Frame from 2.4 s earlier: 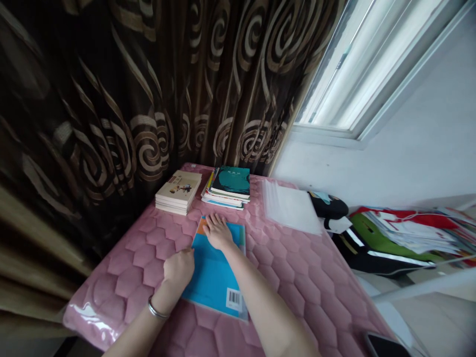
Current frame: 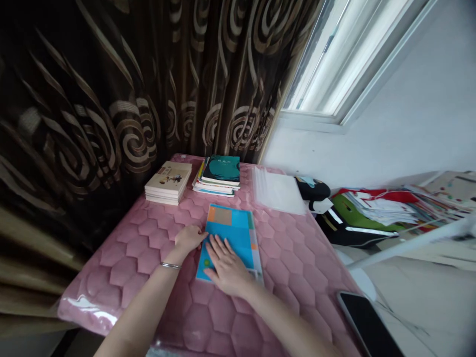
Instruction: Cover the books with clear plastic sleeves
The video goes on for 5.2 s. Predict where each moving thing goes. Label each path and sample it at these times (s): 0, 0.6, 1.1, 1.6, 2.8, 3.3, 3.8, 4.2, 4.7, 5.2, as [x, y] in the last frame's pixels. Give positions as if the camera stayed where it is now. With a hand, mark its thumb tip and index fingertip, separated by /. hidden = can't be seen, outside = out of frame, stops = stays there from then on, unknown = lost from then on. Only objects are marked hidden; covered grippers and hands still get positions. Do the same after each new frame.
blue math textbook in clear plastic sleeve: [230, 242] [230, 244] [229, 245] [231, 246] [229, 245] [216, 235] [219, 246] [225, 249] [231, 248] [229, 247]
right hand: [205, 271]/[205, 244] [225, 253]/[228, 234] [234, 221]/[239, 211] [212, 224]/[213, 212] [234, 260]/[243, 242] [218, 237]/[217, 223] [241, 224]/[237, 232] [244, 228]/[241, 231] [249, 229]/[248, 231] [250, 229]/[250, 234]

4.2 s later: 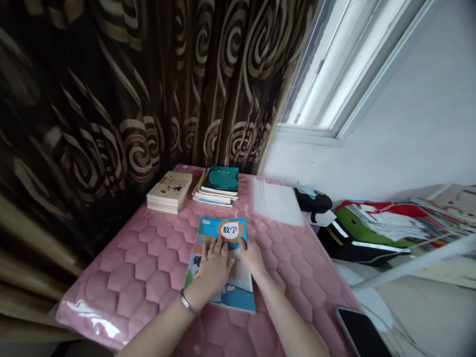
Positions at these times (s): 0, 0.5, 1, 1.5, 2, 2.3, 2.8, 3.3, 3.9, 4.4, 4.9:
blue math textbook in clear plastic sleeve: [221, 259] [228, 257] [226, 256] [227, 257] [226, 257] [227, 255] [224, 255] [225, 253] [226, 250] [227, 238] [226, 236]
left hand: [230, 258]/[226, 243] [233, 245]/[224, 229] [220, 226]/[217, 215] [217, 230]/[217, 216] [221, 226]/[216, 215] [227, 267]/[228, 247] [214, 274]/[216, 252] [218, 288]/[219, 254] [215, 294]/[222, 255] [216, 274]/[223, 242] [200, 268]/[207, 245]
right hand: [241, 237]/[238, 241] [245, 238]/[245, 241] [246, 239]/[247, 244] [215, 230]/[215, 221] [234, 228]/[239, 220] unknown

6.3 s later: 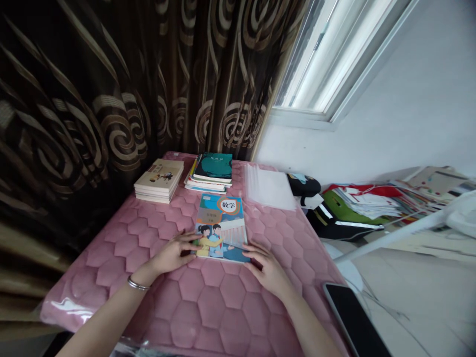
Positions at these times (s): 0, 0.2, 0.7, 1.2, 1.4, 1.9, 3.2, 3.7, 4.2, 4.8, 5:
left hand: [195, 255]/[203, 250] [194, 254]/[202, 250] [209, 256]/[216, 243] [227, 262]/[232, 240] [230, 262]/[233, 239] [228, 264]/[231, 250] [181, 222]/[189, 222] [221, 248]/[223, 243] [209, 245]/[214, 242] [205, 244]/[208, 241] [193, 242]/[195, 239]
right hand: [247, 262]/[242, 256] [249, 261]/[241, 255] [249, 262]/[241, 256] [243, 247]/[239, 247] [233, 222]/[230, 220] [226, 206]/[227, 202] [255, 232]/[254, 232] [254, 232]/[255, 231] [251, 234]/[253, 231] [232, 246]/[235, 245] [247, 249]/[249, 246]

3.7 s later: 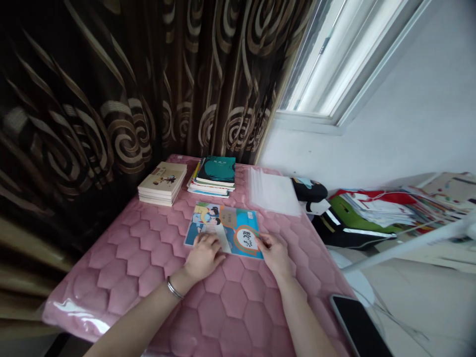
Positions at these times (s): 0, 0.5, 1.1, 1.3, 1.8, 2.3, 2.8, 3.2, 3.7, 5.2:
left hand: [223, 253]/[224, 248] [211, 250]/[215, 247] [206, 248]/[209, 245] [194, 246]/[197, 243] [186, 245]/[192, 242] [190, 240]/[192, 239] [188, 236]/[192, 236] [188, 232]/[191, 233] [184, 235]/[190, 232] [184, 238]/[188, 230]
right hand: [257, 238]/[257, 236] [253, 239]/[255, 236] [234, 252]/[237, 250] [249, 255]/[252, 252] [261, 258]/[257, 255] [263, 249]/[259, 253] [262, 246]/[261, 249] [218, 259]/[216, 261] [199, 245]/[200, 248] [198, 238]/[198, 241]

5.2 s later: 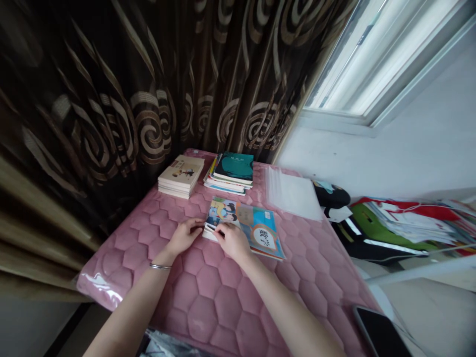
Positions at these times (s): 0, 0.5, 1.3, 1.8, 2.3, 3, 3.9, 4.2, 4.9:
blue math textbook in clear plastic sleeve: [242, 226] [242, 226] [243, 225] [243, 225] [242, 224] [242, 226] [236, 236] [236, 237] [235, 222]
left hand: [202, 230]/[206, 222] [205, 233]/[206, 222] [224, 247]/[226, 242] [204, 236]/[206, 236] [202, 234]/[208, 236] [204, 238]/[208, 237] [210, 226]/[209, 228] [212, 227]/[211, 228] [212, 212]/[213, 208]
right hand: [215, 231]/[215, 234] [214, 235]/[215, 237] [231, 245]/[228, 244] [268, 254]/[265, 253] [284, 259]/[272, 254] [254, 210]/[252, 207] [264, 239]/[261, 235] [263, 242]/[258, 235] [258, 234]/[254, 224]

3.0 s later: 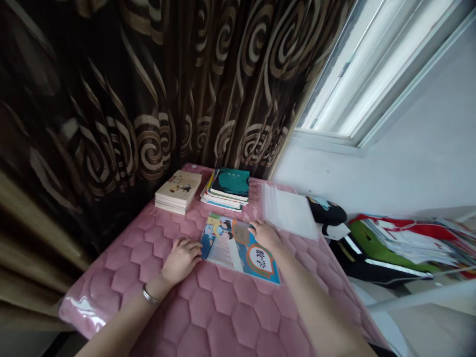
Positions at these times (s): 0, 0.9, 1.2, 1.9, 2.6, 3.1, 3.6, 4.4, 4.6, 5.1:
blue math textbook in clear plastic sleeve: [238, 245] [232, 255] [232, 257] [231, 241] [231, 244] stops
left hand: [199, 258]/[203, 256] [206, 244]/[205, 246] [208, 245]/[207, 247] [208, 229]/[209, 225] [214, 242]/[221, 238] [204, 262]/[208, 256] [206, 270]/[210, 261] [223, 284]/[228, 270] [221, 282]/[228, 268] [201, 273]/[209, 267]
right hand: [250, 227]/[248, 224] [260, 259]/[257, 254] [260, 263]/[254, 255] [255, 253]/[250, 242] [256, 255]/[251, 245] [256, 255]/[251, 246] [256, 255]/[251, 247] [229, 283]/[231, 270] [230, 281]/[231, 270] [256, 287]/[251, 281]

